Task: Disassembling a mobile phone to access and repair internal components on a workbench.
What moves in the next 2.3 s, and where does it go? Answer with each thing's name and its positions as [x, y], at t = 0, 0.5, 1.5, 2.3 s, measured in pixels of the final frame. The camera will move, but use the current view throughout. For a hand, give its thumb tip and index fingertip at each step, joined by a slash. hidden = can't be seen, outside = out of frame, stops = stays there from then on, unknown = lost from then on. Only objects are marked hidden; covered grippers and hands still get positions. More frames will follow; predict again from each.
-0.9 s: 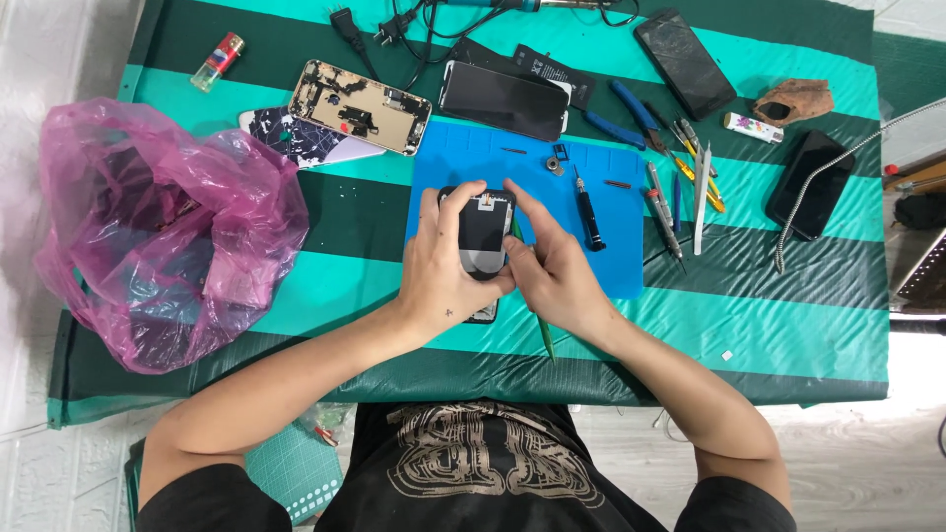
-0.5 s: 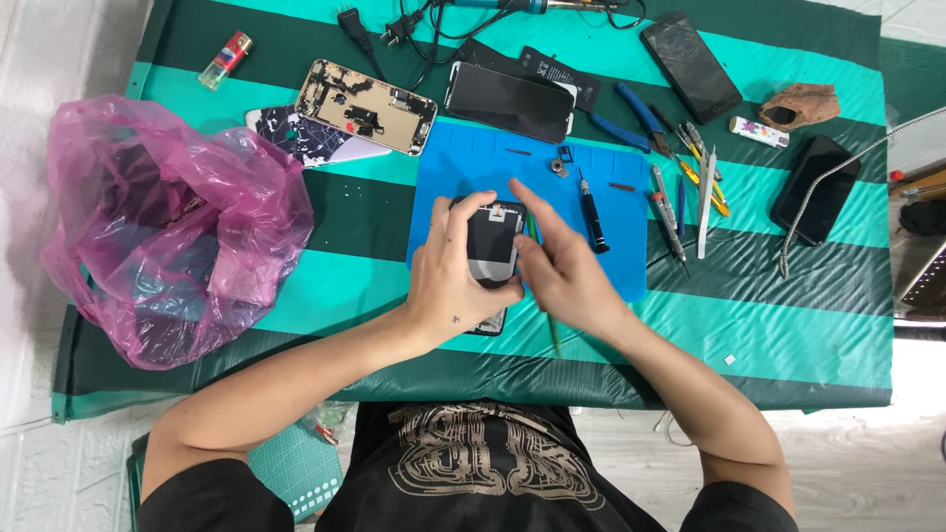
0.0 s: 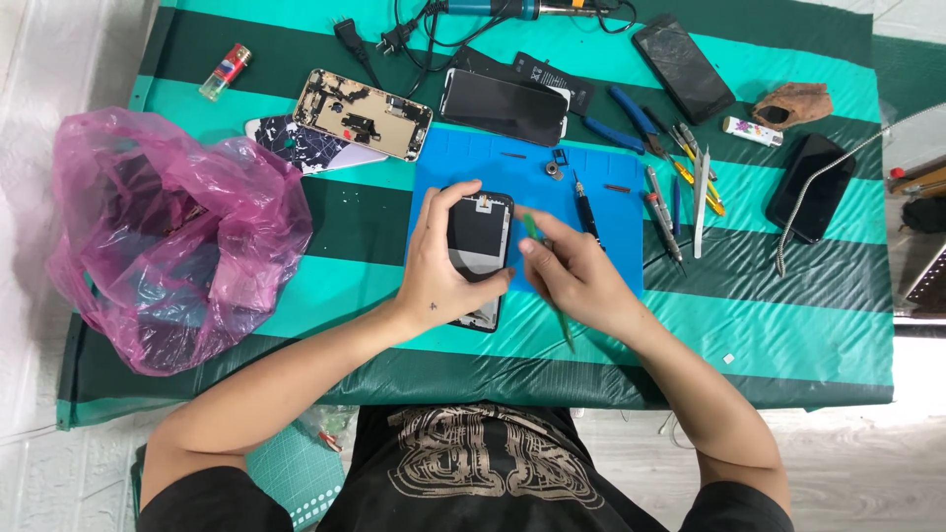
left hand: [506, 269]/[480, 182] [500, 268]/[468, 185] stops
right hand: [528, 246]/[505, 212] [526, 247]/[492, 206] [521, 245]/[489, 199] [513, 234]/[485, 209]

